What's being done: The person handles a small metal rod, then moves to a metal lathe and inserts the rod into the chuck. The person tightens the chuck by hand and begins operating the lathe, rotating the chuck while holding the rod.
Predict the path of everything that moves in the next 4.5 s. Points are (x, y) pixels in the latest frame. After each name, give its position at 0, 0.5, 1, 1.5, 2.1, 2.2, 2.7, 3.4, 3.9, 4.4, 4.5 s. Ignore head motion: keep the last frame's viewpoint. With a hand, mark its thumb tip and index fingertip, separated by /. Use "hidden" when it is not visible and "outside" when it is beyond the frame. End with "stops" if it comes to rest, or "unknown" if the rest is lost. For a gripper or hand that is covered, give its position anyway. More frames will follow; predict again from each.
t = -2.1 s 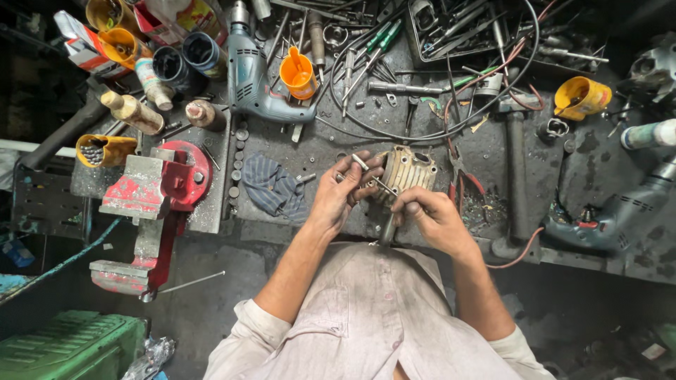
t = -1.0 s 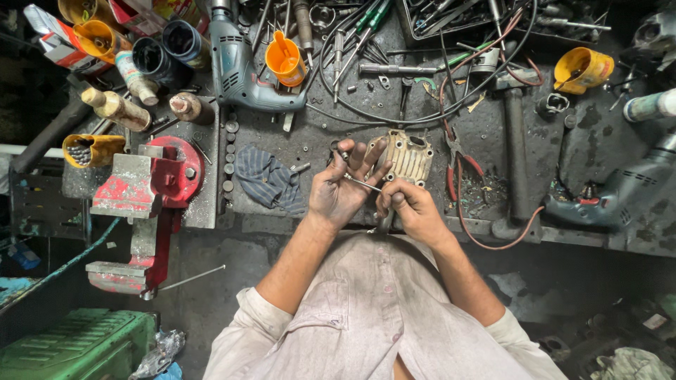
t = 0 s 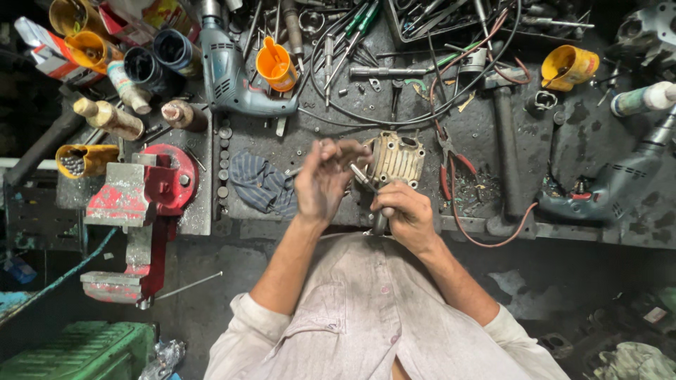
thin metal rod with a round head (engine valve): (373, 189) (370, 196) (363, 197) (374, 215) (513, 151) (517, 131) (544, 89) (515, 141) (469, 157) (453, 166) (453, 171)
short shiny metal sleeve (valve guide): (358, 173) (354, 182) (344, 176) (370, 197) (362, 186) (367, 188) (417, 220) (426, 167) (435, 139) (425, 147) (433, 154)
left hand: (315, 147)/(326, 165) (363, 191)/(344, 188) (335, 169)/(324, 165) (368, 199)/(372, 187) (370, 195)/(368, 199) (376, 196)/(375, 199) (412, 217)/(420, 227) (431, 172)/(432, 158) (435, 145)/(438, 135) (430, 150)/(440, 146) (443, 158)/(445, 160)
right hand: (377, 203)/(376, 203) (394, 215)/(379, 218) (372, 226)/(362, 220) (372, 223)/(375, 214) (502, 150)/(508, 143) (506, 133)/(514, 125) (540, 88)/(545, 83) (527, 139)/(511, 133) (504, 185)/(478, 187) (471, 183)/(466, 192) (472, 185)/(463, 194)

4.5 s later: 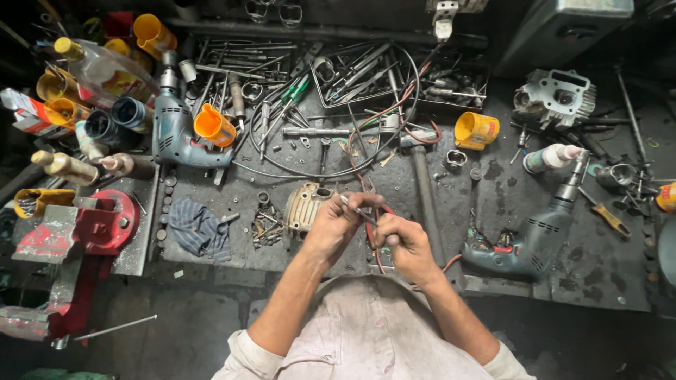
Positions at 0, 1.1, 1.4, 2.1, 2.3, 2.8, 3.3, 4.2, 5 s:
thin metal rod with a round head (engine valve): (369, 217) (382, 255) (383, 228) (383, 227) (385, 221) (390, 233) (384, 212) hidden (357, 238)
short shiny metal sleeve (valve guide): (348, 202) hidden hidden (362, 214) (364, 208) (367, 203) (371, 199) hidden hidden
left hand: (355, 205)/(360, 207) (290, 166)/(293, 165) (347, 218)/(352, 203) (356, 216)/(366, 208) (356, 212)/(369, 201) (387, 239)/(394, 225) (377, 209)/(386, 203) (365, 252)/(359, 249) (338, 213)/(346, 217)
right hand: (384, 231)/(381, 240) (390, 251)/(383, 254) (406, 239)/(401, 254) (402, 235)/(400, 251) (405, 231)/(404, 247) (408, 237)/(399, 246) (399, 232)/(389, 236) (381, 270)/(372, 279) (364, 263)/(363, 261)

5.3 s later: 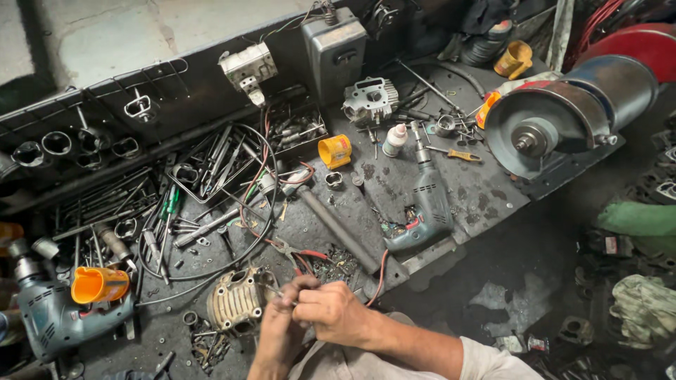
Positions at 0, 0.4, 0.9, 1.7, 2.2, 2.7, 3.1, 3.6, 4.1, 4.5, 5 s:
thin metal rod with a round head (engine valve): (288, 302) (279, 297) (287, 297) (314, 298) (312, 339) outside outside outside outside outside outside
short shiny metal sleeve (valve guide): hidden (260, 287) (269, 291) (300, 299) (292, 343) outside outside outside outside outside outside
left hand: (278, 294)/(291, 296) (248, 280)/(258, 283) (252, 284)/(263, 282) (289, 298)/(296, 298) (294, 341)/(295, 336) outside outside outside outside outside outside
right hand: (308, 319)/(303, 318) (301, 315)/(296, 317) (309, 314)/(302, 315) (330, 291)/(337, 308) (334, 335)/(333, 348) outside outside outside outside outside outside

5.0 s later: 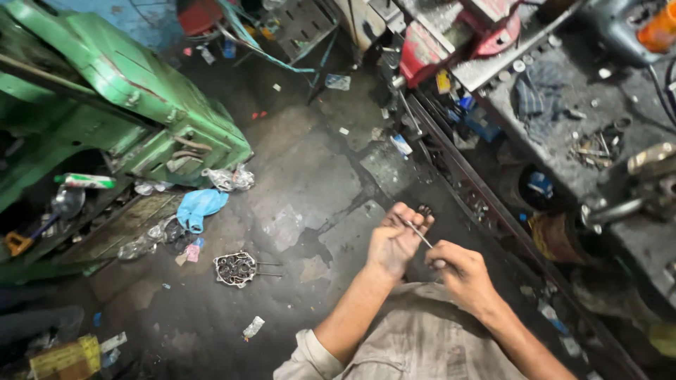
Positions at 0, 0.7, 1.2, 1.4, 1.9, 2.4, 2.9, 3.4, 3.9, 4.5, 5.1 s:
thin metal rod with a round head (engine valve): (424, 239) (399, 143) (309, 154) (277, 146) (200, 128) (185, 80) (172, 42) (169, 56) hidden hidden hidden
short shiny metal sleeve (valve guide): (404, 221) (394, 127) (287, 151) (238, 132) (167, 124) hidden hidden hidden hidden hidden hidden
left hand: (408, 229)/(403, 213) (389, 146)/(390, 132) (282, 154)/(294, 151) (247, 135)/(253, 125) (175, 127)/(184, 125) (121, 48)/(155, 55) outside (196, 131)/(196, 139) (211, 151)/(212, 158) (199, 116)/(195, 122) (176, 69)/(170, 70)
right hand: (438, 262)/(430, 260) (401, 149)/(403, 136) (318, 160)/(319, 143) (273, 146)/(279, 135) (218, 129)/(217, 123) (169, 69)/(166, 57) (177, 46)/(174, 42) (179, 57)/(173, 56) (167, 101)/(177, 99) (177, 105)/(168, 129) (141, 37)/(142, 47)

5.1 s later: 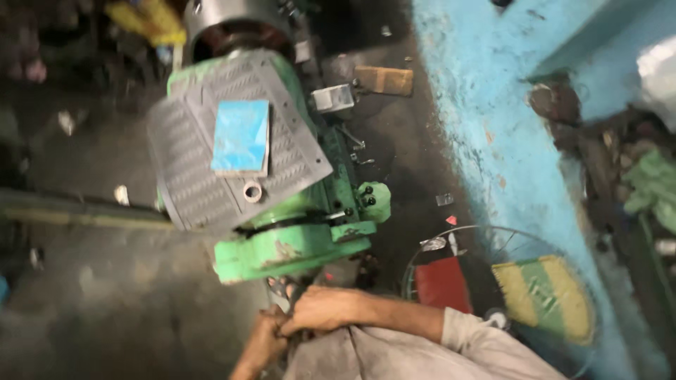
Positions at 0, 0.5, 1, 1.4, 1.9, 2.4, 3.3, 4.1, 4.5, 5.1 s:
thin metal rod with a round head (engine valve): hidden (316, 256) (233, 309) (154, 343) outside outside outside outside outside outside
short shiny metal sleeve (valve guide): hidden (261, 354) (209, 336) (134, 357) outside outside outside outside outside hidden
left hand: (289, 333)/(291, 323) (276, 351)/(267, 356) (215, 335)/(214, 317) (133, 362)/(145, 336) outside outside outside outside outside outside
right hand: (311, 335)/(292, 333) (316, 255)/(315, 246) (245, 303)/(253, 292) (161, 336)/(175, 322) outside/(85, 378) outside outside outside outside outside

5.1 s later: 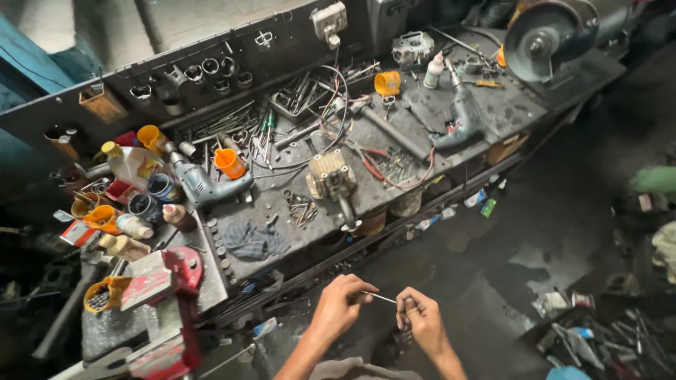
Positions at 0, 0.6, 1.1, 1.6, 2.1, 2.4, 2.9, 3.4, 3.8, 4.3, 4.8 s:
thin metal rod with a round head (engine valve): (384, 299) (380, 249) (330, 185) (339, 179) (349, 163) (354, 154) (363, 140) (373, 158) (374, 164) (367, 139) (355, 122)
short shiny metal sleeve (valve guide): hidden hidden (315, 179) (328, 175) (354, 99) (351, 118) (347, 145) (354, 165) (364, 158) (350, 164) (349, 179)
left hand: (369, 298)/(374, 291) (380, 255)/(379, 248) (311, 177)/(313, 169) (327, 174)/(323, 167) (357, 100)/(349, 90) (366, 91)/(361, 76) (346, 143)/(345, 138) (362, 162)/(360, 160) (372, 157)/(364, 148) (354, 166)/(346, 160) (350, 178)/(345, 174)
right hand: (405, 297)/(400, 309) (391, 237)/(388, 251) (343, 187)/(343, 194) (346, 180)/(343, 184) (368, 136)/(364, 113) (364, 118)/(369, 98) (376, 132)/(373, 142) (387, 142)/(391, 157) (377, 159)/(377, 168) (366, 139)/(361, 139) (352, 125)/(349, 115)

